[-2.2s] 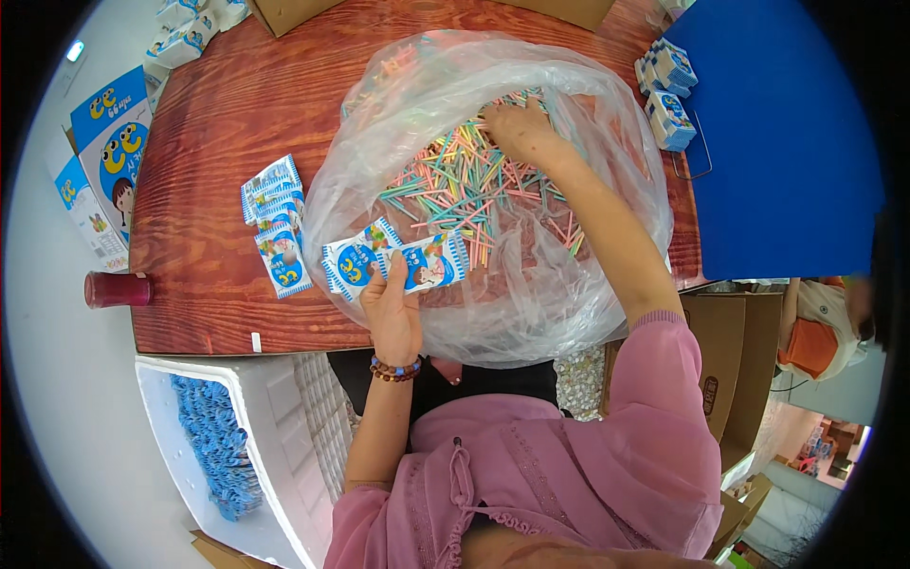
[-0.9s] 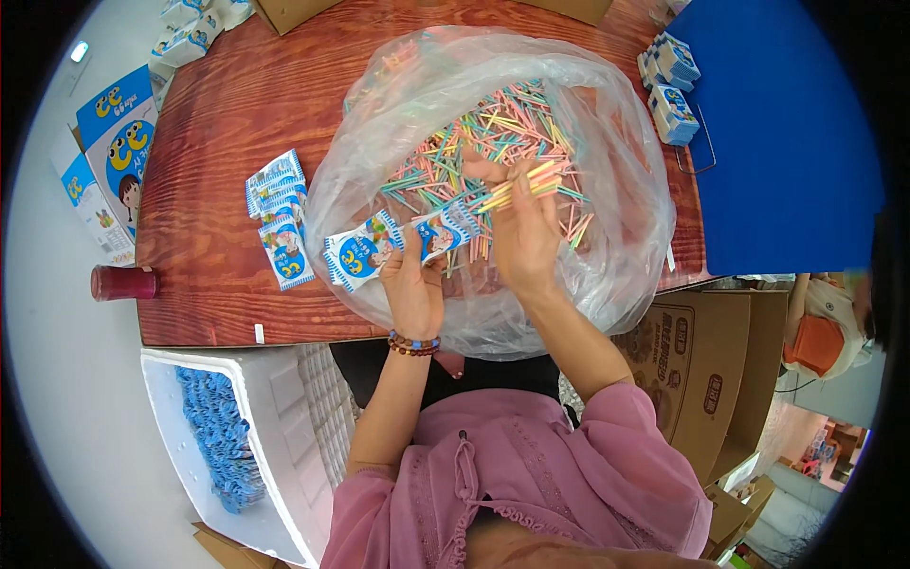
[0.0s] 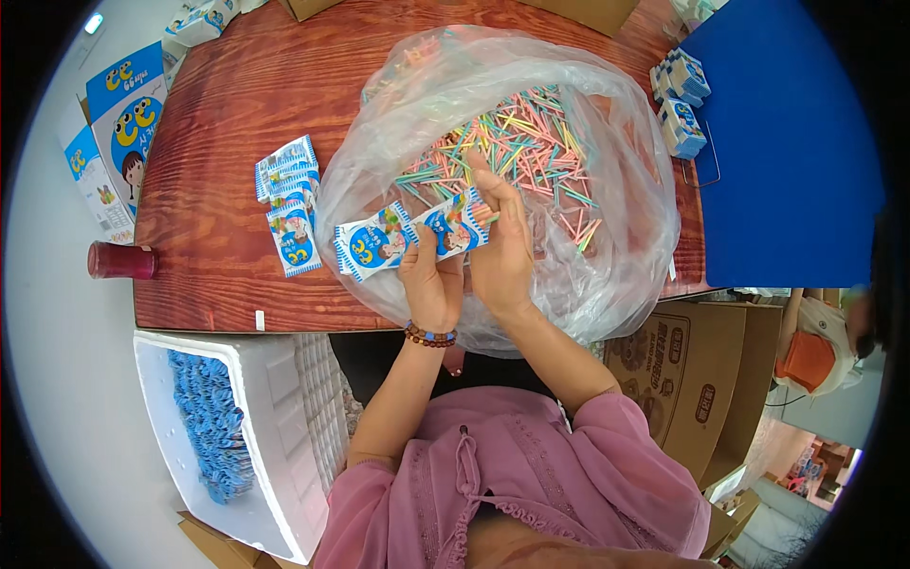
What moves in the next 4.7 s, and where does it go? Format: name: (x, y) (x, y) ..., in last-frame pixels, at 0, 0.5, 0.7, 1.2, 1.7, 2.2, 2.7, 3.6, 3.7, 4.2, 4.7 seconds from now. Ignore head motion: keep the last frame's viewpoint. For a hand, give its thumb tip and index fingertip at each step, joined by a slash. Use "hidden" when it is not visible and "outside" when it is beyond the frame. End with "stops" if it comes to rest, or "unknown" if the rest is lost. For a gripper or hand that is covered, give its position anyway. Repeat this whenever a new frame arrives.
blue and white candy packet: (451, 226) (436, 214) (419, 218) (332, 246) (300, 238) (296, 239) stops
blue and white candy packet: (374, 242) (374, 242) (374, 242) (374, 242) (374, 242) (373, 243) (376, 238) (422, 238) (429, 241) (429, 253) (423, 249)
left hand: (422, 227)/(434, 217) (404, 225)/(418, 205) (391, 227)/(403, 211) (334, 259)/(328, 247) (306, 249)/(273, 238) (308, 250)/(270, 238) (369, 237)/(365, 230) (375, 235)/(387, 231) (385, 233)/(397, 229) (383, 251)/(394, 243) (378, 250)/(390, 243)
right hand: (499, 206)/(479, 173) (448, 227)/(443, 206) (443, 210)/(426, 195) (354, 237)/(345, 229) (302, 217)/(310, 211) (391, 214)/(394, 202) (399, 220)/(397, 213) (452, 259)/(448, 233) (445, 272)/(436, 243) (563, 157)/(560, 148) (558, 166)/(535, 129)

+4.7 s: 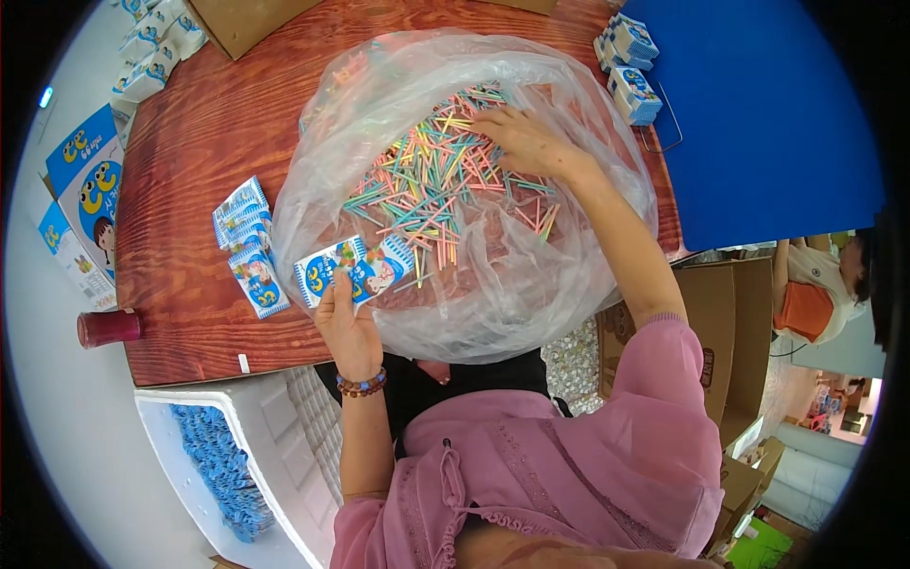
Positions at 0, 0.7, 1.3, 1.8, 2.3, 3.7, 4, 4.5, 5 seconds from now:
blue and white candy packet: (377, 272) (378, 268) (380, 269) (387, 270) (404, 237) (373, 224) (365, 239) (370, 246) (377, 243)
bunch of pastel candy sticks: hidden hidden (500, 131) (499, 144) (482, 181) hidden hidden hidden hidden
thin pastel candy stick: hidden hidden hidden hidden hidden hidden hidden (490, 167) (441, 160)
left hand: (337, 279)/(347, 270) (338, 276)/(345, 266) (341, 276)/(344, 262) (347, 273)/(349, 261) (364, 244)/(378, 242) (343, 234)/(354, 216) (335, 245)/(350, 226) (338, 251)/(353, 234) (346, 249)/(356, 235)
right hand: (509, 158)/(479, 124) (493, 159)/(471, 147) (486, 139)/(481, 140) (477, 153)/(475, 155) (480, 170)/(454, 177) (459, 146)/(440, 143) (506, 177)/(504, 176) (500, 175)/(506, 173) (445, 172)/(449, 174)

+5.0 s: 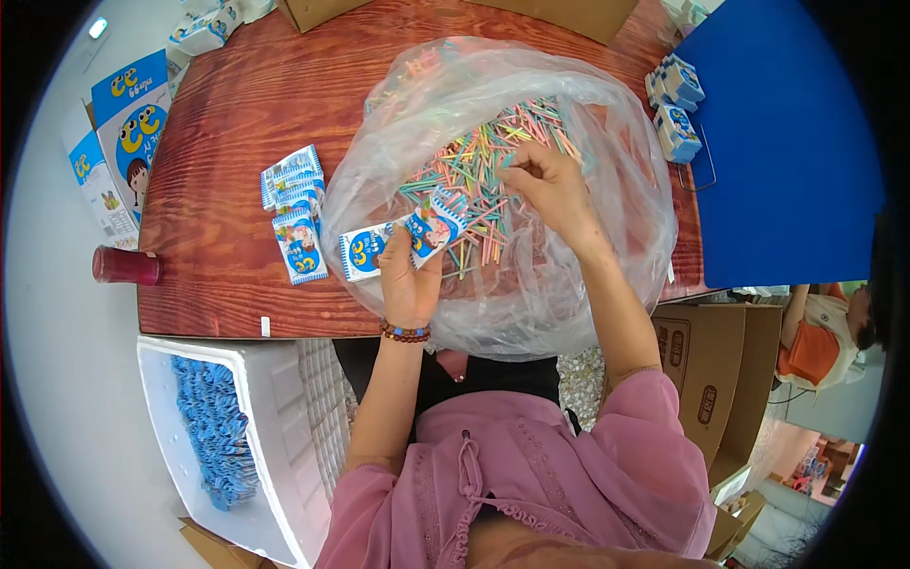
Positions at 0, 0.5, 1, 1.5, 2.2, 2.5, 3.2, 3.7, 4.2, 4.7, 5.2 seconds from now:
blue and white candy packet: (431, 229) (424, 230) (402, 226) (366, 220) (311, 271) (315, 255) (307, 264) stops
blue and white candy packet: (373, 249) (373, 249) (373, 249) (373, 249) (373, 249) (373, 249) (380, 243) (387, 234) (381, 227) (415, 245) (418, 247)
left hand: (396, 231)/(408, 218) (388, 231)/(404, 214) (369, 235)/(390, 208) (317, 260)/(339, 220) (312, 270)/(305, 261) (310, 265)/(282, 253) (320, 265)/(293, 249) (373, 236)/(360, 224) (370, 221)/(368, 216) (397, 237)/(399, 232) (387, 242)/(392, 233)
right hand: (506, 174)/(510, 177) (446, 217)/(442, 203) (418, 240)/(419, 219) (378, 224)/(373, 221) (308, 245)/(318, 242) (321, 221)/(335, 214) (397, 222)/(402, 215) (397, 215)/(399, 209) (406, 209)/(401, 207) (438, 234)/(433, 231) (467, 237)/(467, 235)

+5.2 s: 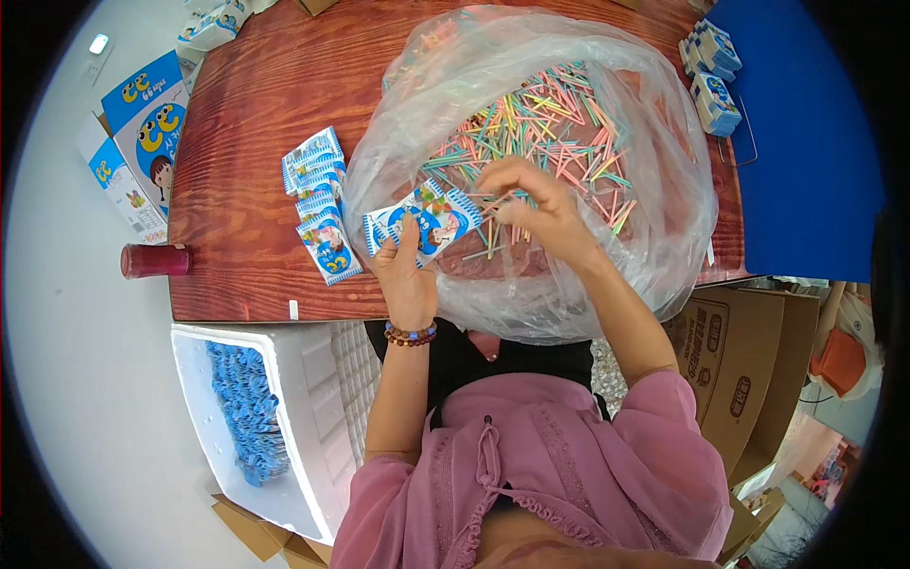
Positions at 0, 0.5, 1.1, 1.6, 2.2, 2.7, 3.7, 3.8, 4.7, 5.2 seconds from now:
blue and white candy packet: (441, 225) (453, 242) (445, 246) (438, 247) (434, 246) (433, 248) (436, 250) (437, 250) (480, 207) (479, 212)
bunch of pastel candy sticks: hidden hidden hidden hidden hidden hidden (597, 115) (598, 118) (554, 166) (531, 189)
left hand: (409, 221)/(414, 212) (417, 234)/(424, 219) (408, 238)/(415, 223) (406, 242)/(412, 227) (404, 240)/(411, 228) (401, 242)/(411, 229) (403, 245)/(410, 231) (403, 243)/(412, 229) (446, 202)/(457, 195) (444, 206)/(451, 193)
right hand: (490, 214)/(490, 212) (521, 188)/(510, 177) (567, 156)/(563, 135) (564, 158)/(565, 144) (587, 97)/(598, 97) (564, 125)/(585, 103) (580, 122)/(580, 127) (579, 123)/(576, 127) (572, 154)/(549, 139) (537, 180)/(518, 168)

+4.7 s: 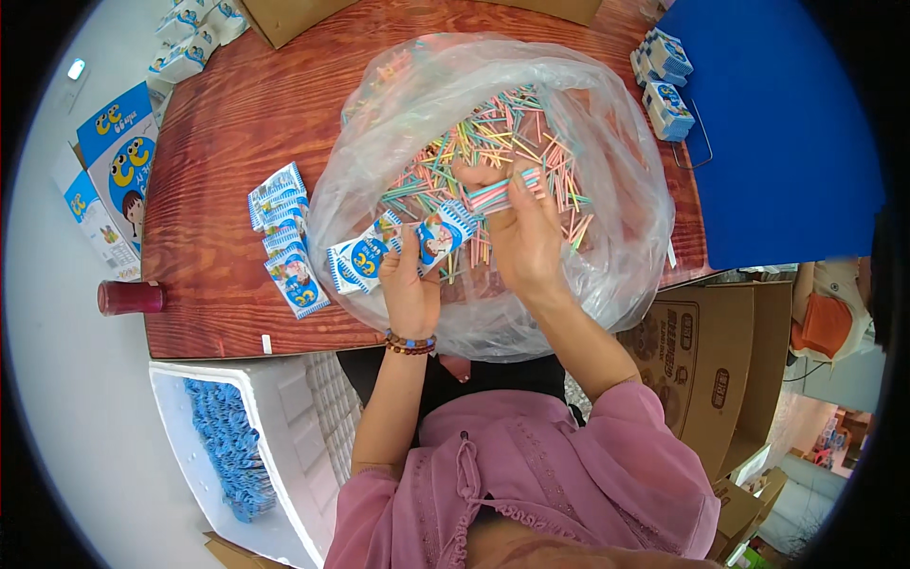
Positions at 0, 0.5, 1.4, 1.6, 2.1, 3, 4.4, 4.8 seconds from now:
blue and white candy packet: (439, 235) (439, 240) (429, 237) (428, 236) (427, 234) (397, 238) (300, 297) (300, 297)
blue and white candy packet: (365, 255) (365, 255) (365, 255) (365, 255) (365, 255) (365, 255) (370, 250) (372, 231)
bunch of pastel candy sticks: (505, 191) (484, 214) hidden hidden hidden hidden hidden hidden
thin pastel candy stick: hidden hidden (513, 179) (516, 176) (466, 197) hidden hidden hidden
left hand: (406, 233)/(416, 225) (404, 237)/(410, 223) (395, 239)/(408, 225) (395, 237)/(408, 224) (389, 238)/(405, 217) (367, 246)/(385, 220) (345, 275)/(311, 258) (351, 239)/(333, 228)
right hand: (521, 178)/(499, 165) (489, 206)/(470, 196) (525, 192)/(532, 186) (534, 185)/(536, 186) (463, 207)/(458, 201) (417, 240)/(413, 227) (399, 214)/(395, 211) (388, 203)/(382, 198)

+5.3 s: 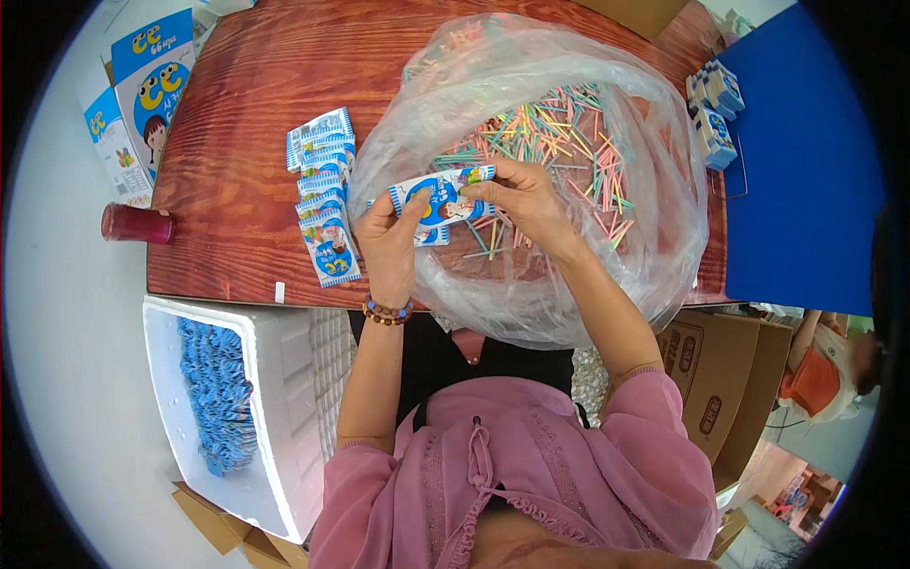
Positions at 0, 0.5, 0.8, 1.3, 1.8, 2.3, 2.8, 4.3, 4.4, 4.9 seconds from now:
blue and white candy packet: (442, 196) (470, 214) (477, 223) (458, 232) (463, 234) (459, 233) (454, 234) (467, 235) (472, 233) (487, 214)
left hand: (422, 194)/(424, 187) (427, 205)/(436, 203) (438, 212)/(451, 209) (420, 227)/(429, 219) (423, 228)/(431, 220) (420, 230)/(429, 222) (416, 230)/(423, 220) (426, 229)/(437, 222) (427, 226)/(440, 220) (456, 205)/(470, 202)
right hand: (468, 191)/(460, 182) (526, 200)/(520, 196) (505, 242)/(492, 217) (605, 164)/(621, 176) (603, 189)/(613, 182) (613, 157)/(613, 146) (620, 170)/(606, 148) (561, 163)/(560, 160) (565, 160)/(561, 156) (583, 169)/(567, 158)

